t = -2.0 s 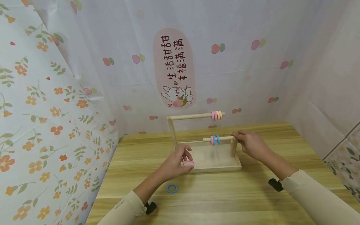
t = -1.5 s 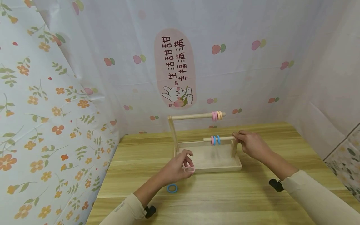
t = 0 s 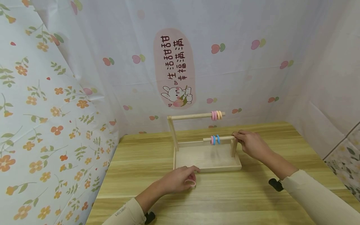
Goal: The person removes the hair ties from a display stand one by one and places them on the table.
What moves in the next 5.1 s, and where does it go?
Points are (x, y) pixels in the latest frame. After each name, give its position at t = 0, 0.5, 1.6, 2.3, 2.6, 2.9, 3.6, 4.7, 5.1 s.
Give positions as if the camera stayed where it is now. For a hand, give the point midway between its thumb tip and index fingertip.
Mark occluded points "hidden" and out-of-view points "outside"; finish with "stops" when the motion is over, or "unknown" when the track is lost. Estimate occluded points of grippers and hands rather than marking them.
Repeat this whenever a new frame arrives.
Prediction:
left hand: (199, 180) (199, 182) (198, 184) (197, 184) (200, 182) (198, 178) (195, 163) (196, 155) (197, 153)

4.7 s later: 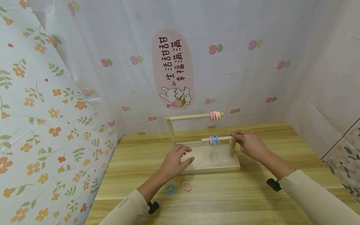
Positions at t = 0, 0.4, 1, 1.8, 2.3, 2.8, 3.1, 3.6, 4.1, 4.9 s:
left hand: (195, 155) (196, 153) (198, 150) (203, 145) (205, 143) (207, 142) (208, 141) (210, 140) stops

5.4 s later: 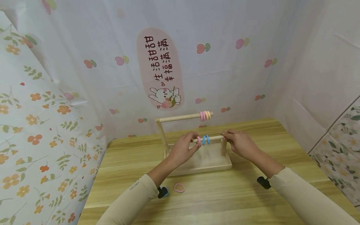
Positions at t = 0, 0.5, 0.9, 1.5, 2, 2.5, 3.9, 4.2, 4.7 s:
pink hair tie: (199, 141) (194, 141) (192, 141) (189, 142) (187, 145) (186, 149) (188, 161) (188, 164) (191, 170)
left hand: (202, 141) (198, 140) (195, 143) (191, 147) (189, 150) (189, 154) (191, 166) (191, 168) (193, 174)

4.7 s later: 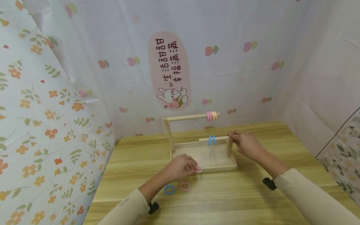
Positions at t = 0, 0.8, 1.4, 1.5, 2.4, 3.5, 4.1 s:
pink hair tie: (197, 169) (199, 175) (199, 182) (199, 182) (198, 185) stops
left hand: (199, 173) (200, 178) (200, 184) (201, 184) (200, 188) (200, 188) (204, 175)

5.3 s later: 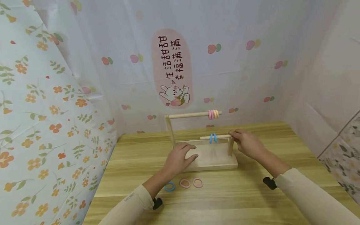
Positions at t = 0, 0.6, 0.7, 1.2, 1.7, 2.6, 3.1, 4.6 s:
left hand: (199, 153) (199, 149) (199, 148) (200, 146) (201, 144) (203, 141) (206, 141) (211, 138)

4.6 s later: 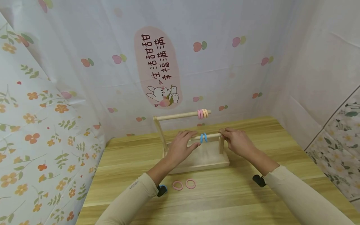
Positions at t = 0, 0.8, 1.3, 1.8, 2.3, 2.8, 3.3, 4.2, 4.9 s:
light blue hair tie: (201, 139) (202, 138) (201, 138) (200, 138) (198, 138) (195, 139) (192, 139) (187, 139) (183, 140)
left hand: (201, 138) (205, 139) (204, 139) (203, 139) (201, 139) (198, 139) (197, 139) (190, 140) (187, 144)

